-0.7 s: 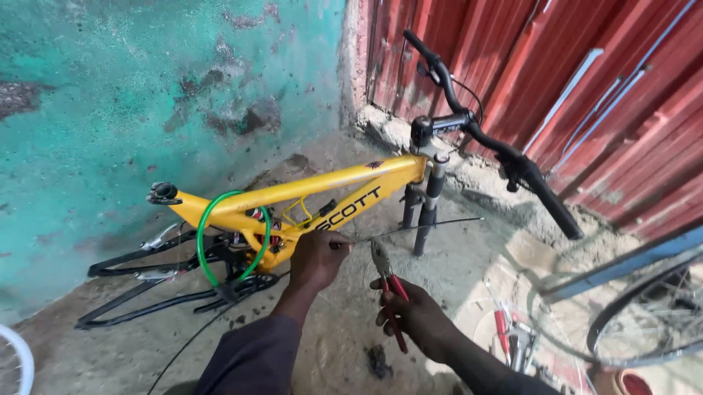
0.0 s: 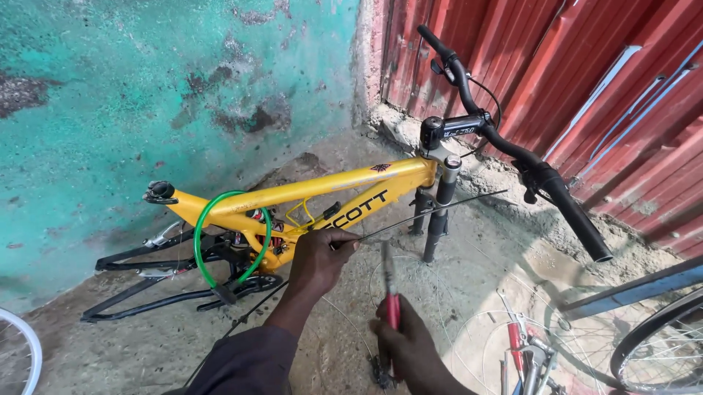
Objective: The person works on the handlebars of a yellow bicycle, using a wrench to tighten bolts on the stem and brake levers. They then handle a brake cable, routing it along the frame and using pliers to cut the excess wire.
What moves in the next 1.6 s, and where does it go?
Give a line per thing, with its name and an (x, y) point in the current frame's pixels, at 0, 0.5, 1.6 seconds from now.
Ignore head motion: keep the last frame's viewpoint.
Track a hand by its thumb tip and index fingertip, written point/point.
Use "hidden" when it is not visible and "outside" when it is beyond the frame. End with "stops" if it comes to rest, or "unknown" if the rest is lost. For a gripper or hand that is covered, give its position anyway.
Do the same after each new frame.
red-handled pliers: (391, 294) (389, 290) (391, 279)
black brake cable: (362, 237) (367, 243) (381, 259)
left hand: (356, 250)/(358, 244) (364, 253)/(365, 251) (380, 265)/(376, 267)
right hand: (375, 329)/(378, 318) (382, 310)/(379, 309) (383, 297)/(383, 306)

